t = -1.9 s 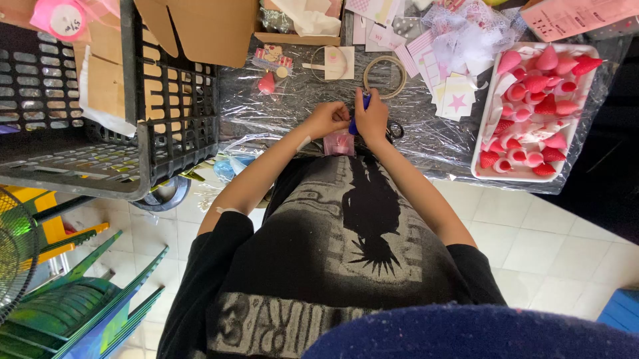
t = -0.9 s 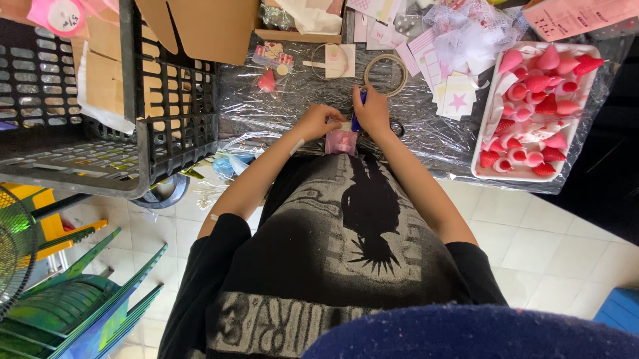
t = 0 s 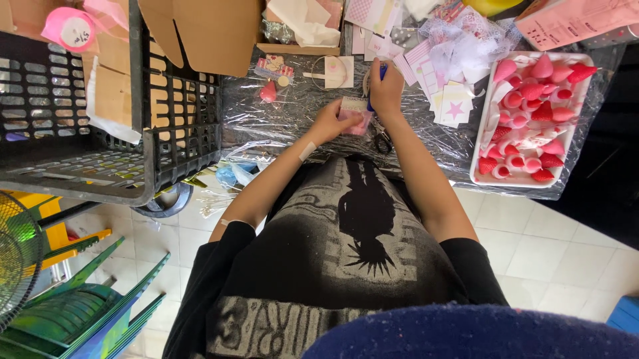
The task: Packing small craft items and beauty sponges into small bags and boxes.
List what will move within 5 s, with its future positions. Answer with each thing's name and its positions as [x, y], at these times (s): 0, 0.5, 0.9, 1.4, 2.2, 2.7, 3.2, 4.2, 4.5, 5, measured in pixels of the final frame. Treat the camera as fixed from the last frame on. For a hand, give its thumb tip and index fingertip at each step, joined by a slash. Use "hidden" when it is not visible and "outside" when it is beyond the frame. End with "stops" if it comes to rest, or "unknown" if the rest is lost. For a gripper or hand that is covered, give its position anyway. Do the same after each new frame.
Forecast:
blue stapler: [376, 87] [389, 83] [383, 104] [377, 99] [356, 83] [356, 85] [357, 86] [361, 86] [361, 81] [387, 106]
small clear bag with pink contents: [354, 116] [349, 114] [341, 112] [338, 110] [335, 109] [337, 108] [340, 111] [346, 113] [346, 113] [335, 102]
left hand: [359, 120]/[353, 106] [350, 115]/[348, 105] [341, 109]/[338, 94] [333, 100]/[328, 86] [338, 97]/[333, 94] [339, 99]/[331, 91] [344, 102]/[337, 93] [348, 106]/[340, 95] [339, 100]/[334, 88] [320, 92]/[324, 85]
right hand: [375, 59]/[376, 67] [412, 53]/[402, 62] [362, 101]/[373, 95] [359, 98]/[367, 93] [367, 54]/[361, 61] [372, 53]/[362, 65] [378, 53]/[365, 66] [379, 51]/[365, 72] [382, 49]/[371, 56] [378, 108]/[390, 87]

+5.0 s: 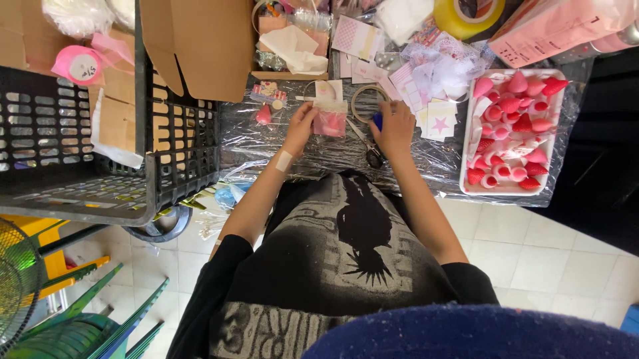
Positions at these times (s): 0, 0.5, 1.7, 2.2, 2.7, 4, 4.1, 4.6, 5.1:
blue stapler: [378, 121] hidden [401, 133] stops
small clear bag with pink contents: [329, 119] [342, 113] [338, 123] [350, 135] [352, 132] [345, 140] stops
left hand: [315, 110]/[319, 103] [340, 123]/[339, 109] [331, 139]/[329, 124] [344, 151]/[341, 133] [344, 148]/[339, 127] [341, 150]/[338, 145] [342, 150]/[340, 140] [340, 149]/[324, 149] [335, 155]/[324, 131]
right hand: [370, 123]/[381, 104] [360, 94]/[356, 97] [341, 144]/[356, 127] [352, 150]/[353, 141] [358, 143]/[359, 138] [354, 151]/[353, 145] [355, 151]/[352, 145] [354, 147]/[355, 143] [349, 146]/[359, 141]

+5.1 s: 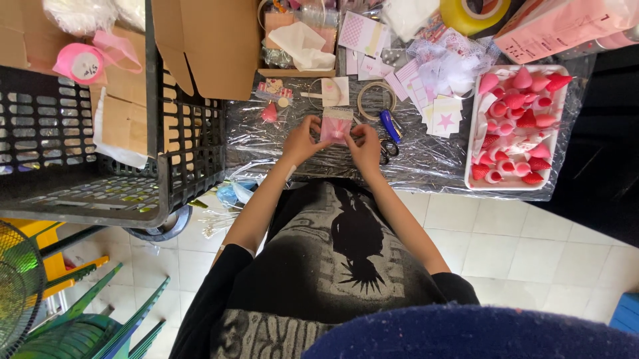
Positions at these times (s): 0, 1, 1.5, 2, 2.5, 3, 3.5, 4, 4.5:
small clear bag with pink contents: [336, 127] [355, 119] [359, 116] [359, 116] [359, 116] [354, 120] [348, 123] [345, 126] [343, 120]
small white paper strip: hidden hidden hidden [368, 99] [351, 106] [344, 111] [342, 114] [342, 115] [339, 110]
left hand: [330, 145]/[318, 120] [341, 122]/[338, 115] [373, 68]/[368, 60] [361, 99]/[363, 94] [345, 108]/[344, 101] [341, 115]/[337, 102] [337, 120]/[327, 115] [344, 118]/[330, 113] [340, 112]/[330, 105]
right hand: [343, 136]/[354, 130] [409, 116]/[407, 98] [409, 107]/[411, 91] [379, 106]/[380, 97] [359, 111]/[359, 108] [357, 111]/[359, 109] [358, 110]/[360, 110] [355, 114]/[358, 111] [357, 112]/[354, 109]

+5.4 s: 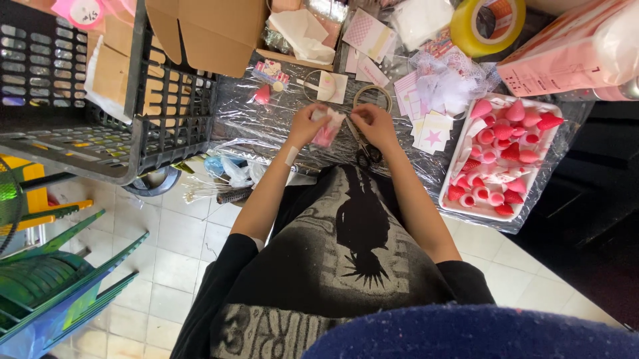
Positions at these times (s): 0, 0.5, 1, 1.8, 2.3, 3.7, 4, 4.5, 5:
card with pink star: [433, 137] [433, 137] [433, 137] hidden hidden [411, 160] [418, 118] [411, 115] [411, 115]
white card with pink motif: hidden hidden hidden hidden hidden [456, 152] [475, 163] [448, 145] [427, 163]
left hand: [329, 118]/[326, 111] [329, 102]/[327, 98] [356, 79]/[355, 78] [401, 121]/[410, 106] [397, 144]/[393, 124] [412, 148]/[419, 139] [414, 120]/[413, 111] [416, 156]/[434, 144] [417, 164]/[421, 152]
right hand: [353, 116]/[355, 111] [397, 96]/[396, 80] [384, 84]/[388, 63] [429, 130]/[442, 115] [435, 157]/[453, 142] [457, 161]/[457, 159] [474, 173]/[482, 169] [449, 156]/[451, 144] [464, 142]/[468, 142]

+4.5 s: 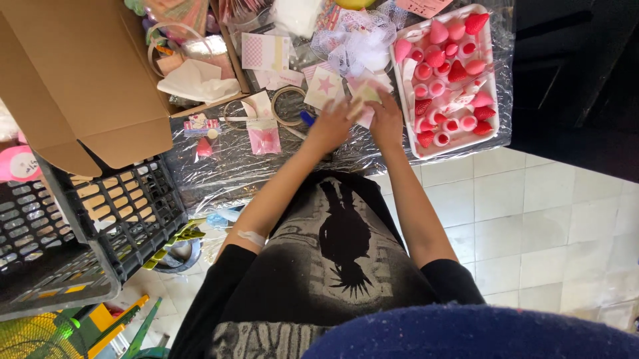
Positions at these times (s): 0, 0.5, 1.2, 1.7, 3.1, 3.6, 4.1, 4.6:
card with pink and green stripes: [368, 92] [367, 91] [287, 126] [237, 144] [258, 140] [259, 139] [262, 138] [267, 136]
white card with pink motif: [366, 101] [353, 128] [327, 147] stops
left hand: [349, 124]/[357, 105] [349, 132]/[346, 120] [284, 127]/[283, 118] [233, 146]/[226, 141] [255, 139]/[250, 130] [257, 140]/[249, 131] [249, 138]/[251, 135] [256, 138]/[257, 134]
right hand: [377, 109]/[372, 98] [381, 90]/[386, 87] [309, 110]/[306, 107] [285, 132]/[283, 126] [277, 138]/[278, 134] [275, 137]/[278, 135] [274, 121]/[275, 121] [298, 119]/[298, 111]

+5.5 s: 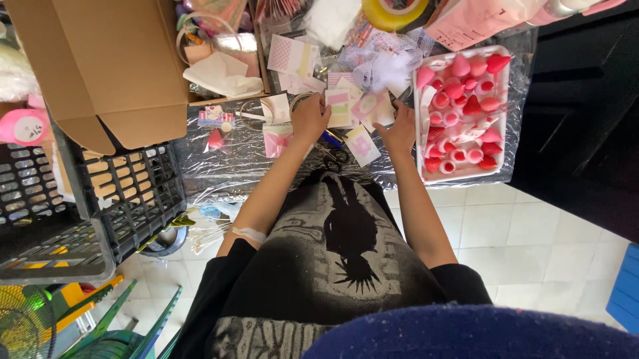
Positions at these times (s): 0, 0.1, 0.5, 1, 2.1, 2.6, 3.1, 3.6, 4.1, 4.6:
pink and cream card with oval: [371, 108] [373, 108] [375, 114] [316, 121] [339, 99] [339, 99] hidden hidden hidden hidden
small card with green circle: hidden hidden hidden [383, 103] [372, 120] [330, 108] [328, 95] hidden hidden hidden
white tulle and lace bundle: [385, 64] [385, 64] [385, 64] [385, 64] [385, 64] [385, 64] [385, 63] [399, 52] [403, 43] [407, 43]
left hand: [331, 106]/[324, 104] [330, 107]/[322, 102] [348, 119]/[344, 109] [307, 117]/[305, 113] [353, 130]/[349, 112] [330, 108]/[322, 102] [364, 111]/[378, 92] [370, 60]/[366, 29] [370, 66]/[374, 52] [362, 78]/[370, 65]
right hand: [375, 125]/[395, 103] [378, 124]/[397, 106] [390, 120]/[397, 115] [364, 121]/[368, 110] [372, 129]/[377, 125] [376, 114]/[385, 91] [384, 111]/[388, 86] [389, 105]/[394, 81] [395, 86]/[397, 70] [393, 83]/[393, 68]

